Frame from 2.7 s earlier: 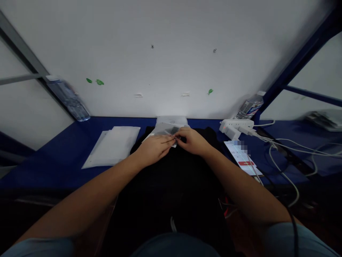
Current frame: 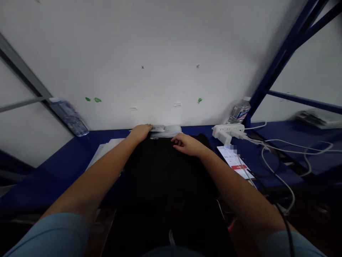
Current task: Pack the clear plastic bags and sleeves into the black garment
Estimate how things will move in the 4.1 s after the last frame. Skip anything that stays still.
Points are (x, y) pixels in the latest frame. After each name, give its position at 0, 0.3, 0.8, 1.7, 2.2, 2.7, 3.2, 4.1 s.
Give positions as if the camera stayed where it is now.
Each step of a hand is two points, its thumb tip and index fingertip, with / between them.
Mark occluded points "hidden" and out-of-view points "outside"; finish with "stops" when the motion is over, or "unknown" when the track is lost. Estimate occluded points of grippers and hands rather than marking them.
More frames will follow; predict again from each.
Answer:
black garment: (168, 177) (168, 177) (167, 175) (170, 174) (170, 172) (170, 172) (173, 163) (173, 161)
left hand: (148, 130)/(154, 127) (151, 134)/(152, 126) (154, 181)/(161, 160) (149, 176)/(157, 171) (139, 172)/(148, 168) (136, 181)/(142, 179) (142, 155)/(142, 155) (151, 160)/(158, 156)
right hand: (175, 147)/(171, 143) (175, 149)/(171, 145) (173, 175)/(169, 156) (205, 179)/(189, 167) (213, 168)/(207, 162) (220, 177)/(211, 169) (208, 147)/(208, 150) (199, 157)/(190, 153)

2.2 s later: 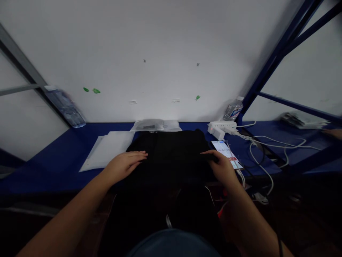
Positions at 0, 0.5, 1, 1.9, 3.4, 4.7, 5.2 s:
black garment: (168, 163) (169, 162) (171, 155) (171, 153) (171, 151) (168, 150) (168, 150)
left hand: (139, 162)/(147, 159) (137, 170)/(142, 168) (143, 146)/(142, 146) (151, 151)/(157, 148) (153, 155)/(158, 149) (154, 157)/(159, 148) (155, 157)/(161, 146)
right hand: (208, 159)/(203, 154) (213, 166)/(206, 160) (204, 141)/(203, 144) (196, 149)/(187, 146) (195, 145)/(191, 136) (184, 148)/(185, 142) (184, 147)/(183, 139)

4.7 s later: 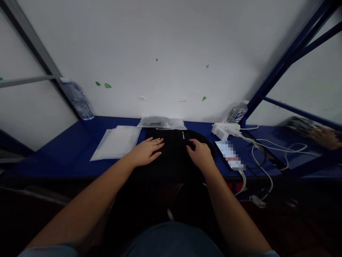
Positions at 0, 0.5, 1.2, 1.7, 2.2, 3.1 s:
black garment: (173, 147) (173, 147) (175, 141) (163, 144) stops
left hand: (160, 153)/(165, 145) (161, 153)/(167, 142) (160, 155)/(161, 140) (153, 143)/(158, 132) (159, 155)/(166, 142) (158, 157)/(164, 142)
right hand: (189, 145)/(190, 141) (189, 145)/(188, 137) (182, 140)/(182, 126) (159, 149)/(158, 146) (168, 152)/(171, 139) (167, 156)/(167, 141)

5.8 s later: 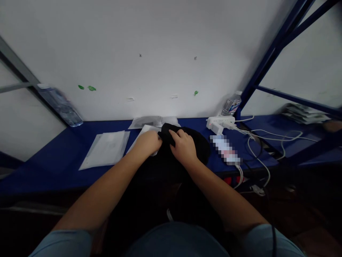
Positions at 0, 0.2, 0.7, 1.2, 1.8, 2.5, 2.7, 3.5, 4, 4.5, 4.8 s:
left hand: (160, 139)/(159, 142) (158, 139)/(156, 143) (156, 137)/(155, 142) (161, 135)/(158, 137) (159, 134)/(158, 136) (160, 131)/(163, 127) (160, 131)/(163, 128) (159, 130)/(162, 127) (159, 136)/(158, 130) (159, 136)/(159, 129) (159, 129)/(161, 125)
right hand: (173, 143)/(170, 130) (171, 145)/(167, 134) (165, 141)/(164, 139) (167, 129)/(165, 128) (170, 134)/(169, 127) (171, 134)/(162, 131) (170, 135)/(162, 132) (166, 135)/(167, 138) (170, 131)/(173, 135) (165, 133)/(169, 135) (164, 136)/(166, 137)

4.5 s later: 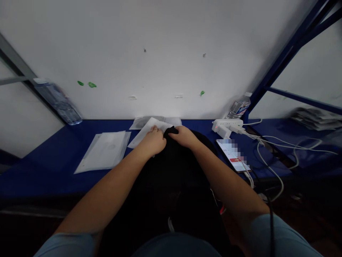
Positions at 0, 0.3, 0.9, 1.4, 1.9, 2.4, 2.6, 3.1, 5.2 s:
translucent plastic bag: (148, 131) (145, 133) (143, 135) (146, 135) (143, 134) (142, 134) (141, 133) (147, 129) (149, 141)
left hand: (162, 138)/(161, 131) (162, 131)/(164, 126) (162, 131)/(163, 130) (163, 137)/(164, 133) (157, 139)/(159, 136) (156, 139)/(158, 139) (157, 134)/(157, 134) (159, 134)/(159, 132) (166, 127)/(165, 130)
right hand: (168, 135)/(172, 137) (167, 138)/(169, 140) (167, 135)/(166, 135) (168, 134)/(171, 132) (172, 132)/(173, 129) (166, 137)/(172, 130) (166, 131)/(173, 124) (169, 134)/(175, 124) (166, 136)/(168, 131)

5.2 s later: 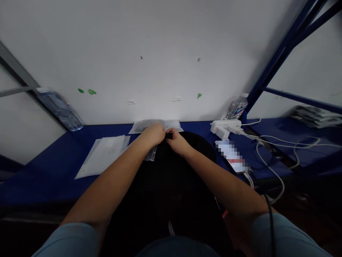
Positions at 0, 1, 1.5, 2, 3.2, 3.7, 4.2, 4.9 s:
black garment: (165, 141) (165, 140) (164, 143) (163, 144) (164, 142) (164, 144) (167, 144) (158, 141)
translucent plastic bag: (148, 145) (141, 139) (142, 139) (142, 138) (145, 136) hidden hidden (147, 136)
left hand: (164, 130)/(163, 133) (160, 136)/(160, 132) unknown
right hand: (165, 139)/(166, 134) (161, 148)/(156, 146) (164, 142)/(162, 133) (165, 144)/(157, 134) (164, 149)/(158, 143) (167, 142)/(162, 135) (168, 143)/(161, 133) (164, 145)/(160, 145)

